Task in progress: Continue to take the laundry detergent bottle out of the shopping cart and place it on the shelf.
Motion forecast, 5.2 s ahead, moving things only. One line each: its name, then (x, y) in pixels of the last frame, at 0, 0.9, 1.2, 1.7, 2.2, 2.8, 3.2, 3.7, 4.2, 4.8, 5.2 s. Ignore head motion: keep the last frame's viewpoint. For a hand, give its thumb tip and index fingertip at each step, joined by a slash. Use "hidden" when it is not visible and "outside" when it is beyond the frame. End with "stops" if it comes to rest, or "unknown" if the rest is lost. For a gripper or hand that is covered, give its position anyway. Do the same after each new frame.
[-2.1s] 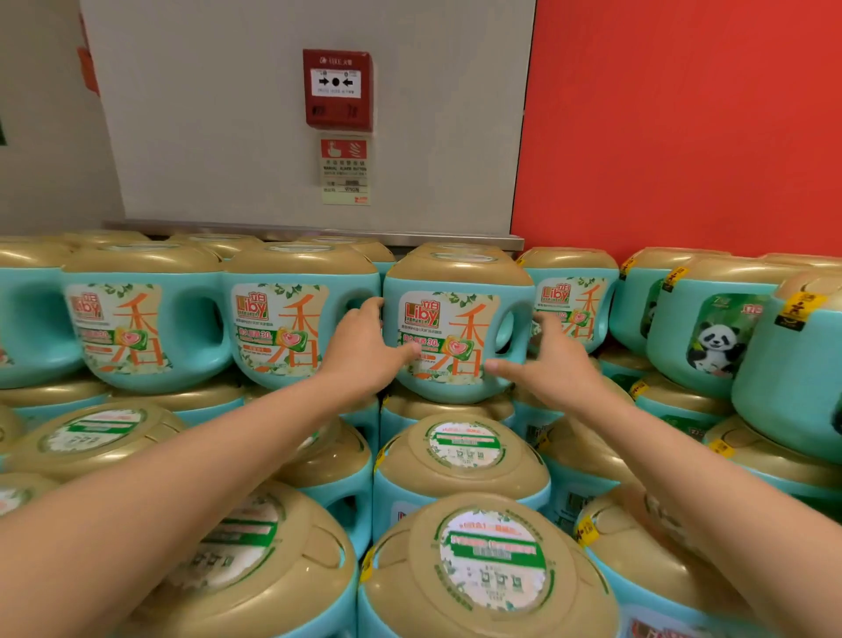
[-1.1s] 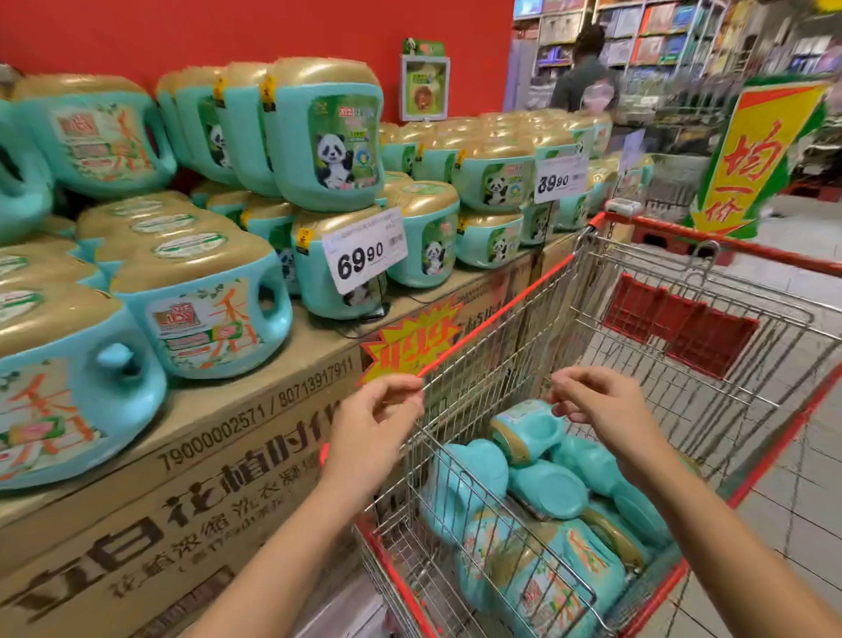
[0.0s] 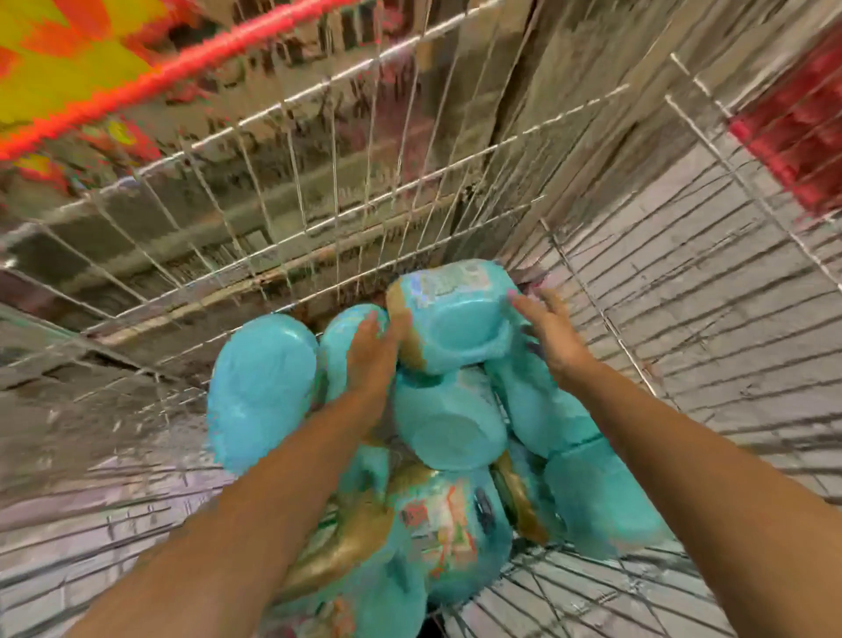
teal detergent bottle with gold lid: (451, 316) (497, 317) (472, 423) hidden hidden hidden hidden hidden hidden hidden hidden
left hand: (407, 316)/(380, 313) (462, 351)/(428, 292) (390, 482)/(327, 264) unknown
right hand: (508, 297)/(519, 295) (569, 338)/(563, 257) outside/(599, 220) unknown

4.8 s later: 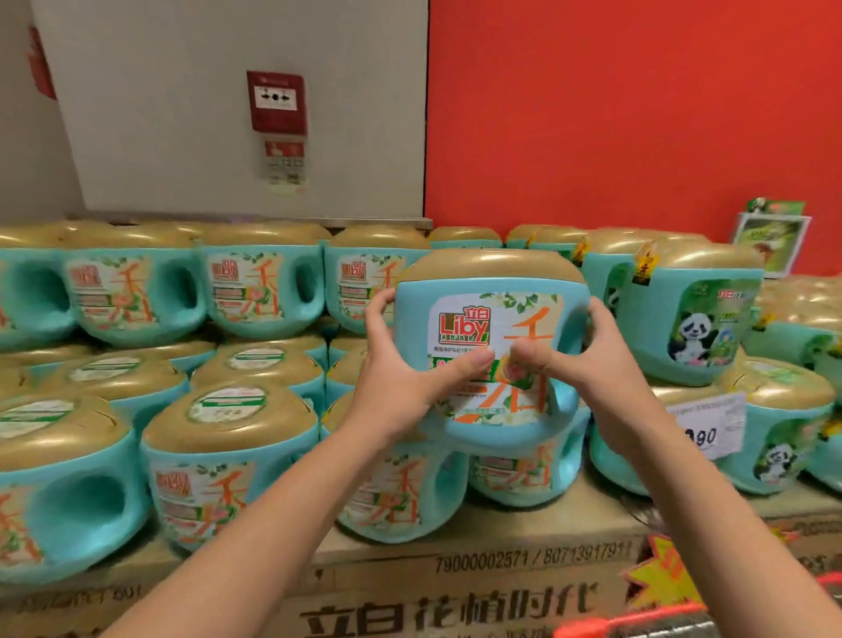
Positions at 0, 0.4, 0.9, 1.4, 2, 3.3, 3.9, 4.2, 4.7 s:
teal detergent bottle with gold lid: (491, 350) (491, 266) (493, 256) (483, 273) (473, 278) stops
left hand: (490, 362)/(404, 283) (487, 284)/(433, 210) (491, 272)/(452, 210) (481, 287)/(440, 245) (419, 256)/(401, 220) (410, 260)/(388, 223) (395, 278)/(345, 225) stops
right hand: (515, 351)/(545, 296) (496, 270)/(544, 225) (496, 265)/(536, 231) (489, 283)/(519, 248) (479, 290)/(511, 230) (472, 276)/(496, 228) (457, 286)/(498, 277) (461, 293)/(490, 282) (466, 293)/(493, 278)

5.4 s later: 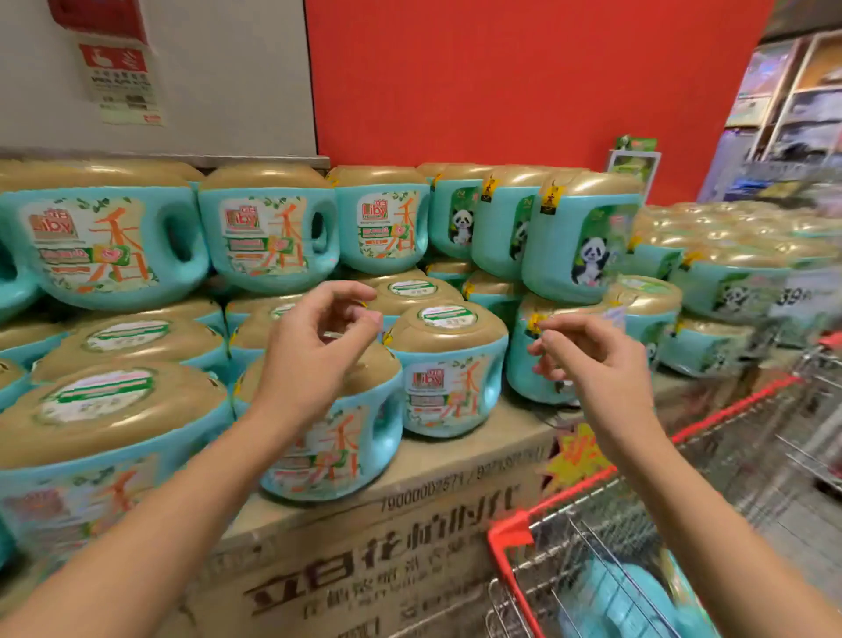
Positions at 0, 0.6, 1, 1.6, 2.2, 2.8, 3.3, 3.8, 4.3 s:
teal detergent bottle with gold lid: hidden outside outside outside outside (768, 626) (802, 543) outside outside
left hand: (375, 315)/(376, 297) (733, 599)/(749, 588) outside/(840, 633) (724, 622)/(746, 637) (723, 631)/outside (753, 625)/(750, 631) (832, 580)/(785, 551) outside/(825, 522) outside/(802, 530)
right hand: (544, 335)/(540, 331) outside outside (831, 613)/(822, 606) outside outside outside/(832, 546) outside/(823, 525) outside

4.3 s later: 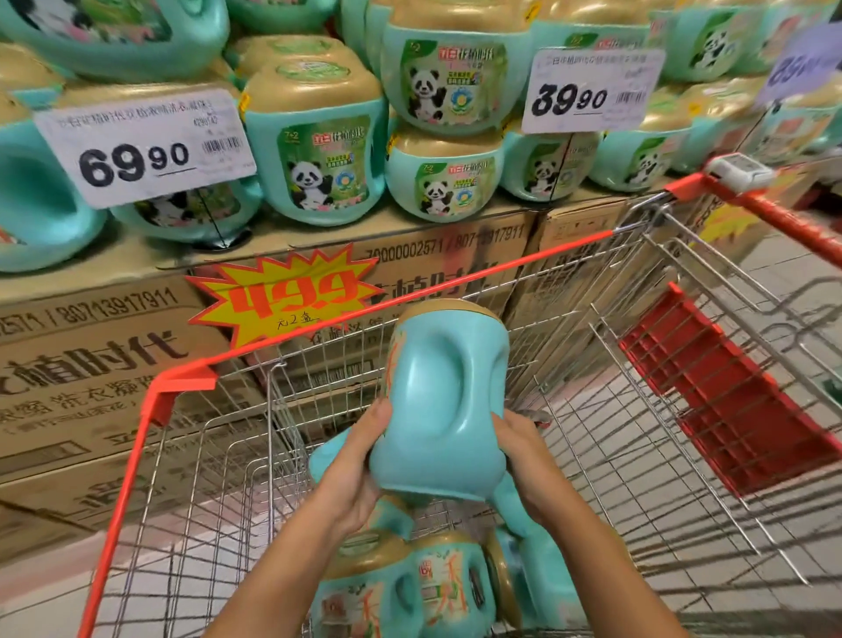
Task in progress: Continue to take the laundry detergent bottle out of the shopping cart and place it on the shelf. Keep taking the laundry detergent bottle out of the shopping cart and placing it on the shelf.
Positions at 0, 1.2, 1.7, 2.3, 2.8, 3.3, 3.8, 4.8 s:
teal detergent bottle with gold lid: (443, 400) (213, 505) outside outside outside outside outside outside
left hand: (404, 412)/(409, 396) (147, 561)/(56, 532) outside unknown
right hand: (469, 411)/(454, 419) (244, 457)/(245, 451) outside outside outside outside outside outside

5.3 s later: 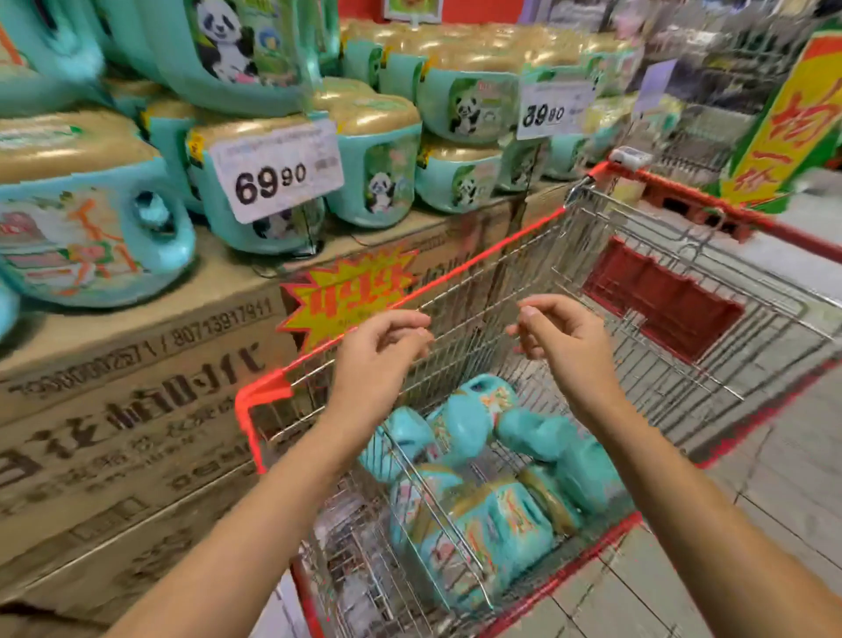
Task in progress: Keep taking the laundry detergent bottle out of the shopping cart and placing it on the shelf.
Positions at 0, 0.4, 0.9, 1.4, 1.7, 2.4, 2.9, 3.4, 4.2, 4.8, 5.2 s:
teal detergent bottle with gold lid: (537, 433) (537, 433) (537, 433) (534, 427) (532, 433) (521, 378) (499, 343) (468, 328) (489, 319) (176, 363) outside
left hand: (423, 338)/(431, 326) (482, 387)/(480, 376) (504, 410)/(501, 424) (528, 426)/(527, 429) (534, 434)/(535, 437) (522, 398)/(512, 398) (487, 391)/(476, 362) (442, 348)/(407, 341) (495, 347)/(416, 344) (154, 465)/outside outside
right hand: (525, 310)/(518, 311) (588, 354)/(581, 355) (570, 379)/(574, 383) (543, 412)/(555, 410) (539, 418)/(550, 419) (539, 364)/(537, 354) (544, 341)/(522, 313) (512, 332)/(468, 322) (538, 317)/(508, 263) (277, 311)/(256, 266) outside

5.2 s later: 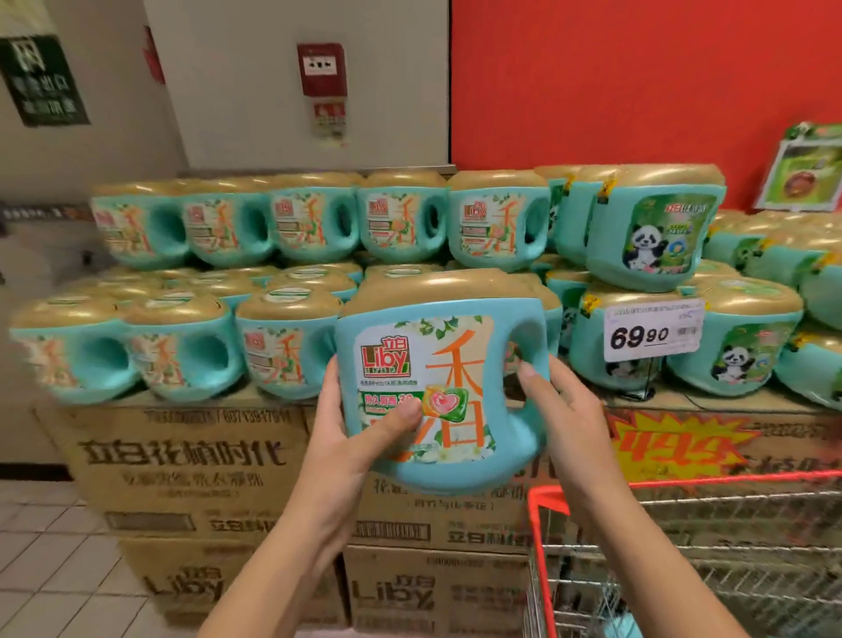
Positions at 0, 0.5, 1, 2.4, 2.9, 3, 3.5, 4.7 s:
teal detergent bottle with gold lid: (443, 379) (383, 254) (388, 223) (398, 227) (397, 225) (398, 225) (359, 212) hidden
left hand: (422, 420)/(382, 351) (369, 274)/(338, 227) (380, 236)/(345, 205) (379, 259)/(361, 219) (380, 256)/(365, 223) (381, 258)/(365, 224) (376, 253)/(378, 236) outside
right hand: (512, 367)/(502, 346) (408, 261)/(426, 231) (409, 234)/(424, 215) (383, 293)/(416, 266) (389, 329)/(407, 280) (388, 327)/(407, 279) (470, 314)/(472, 303) outside

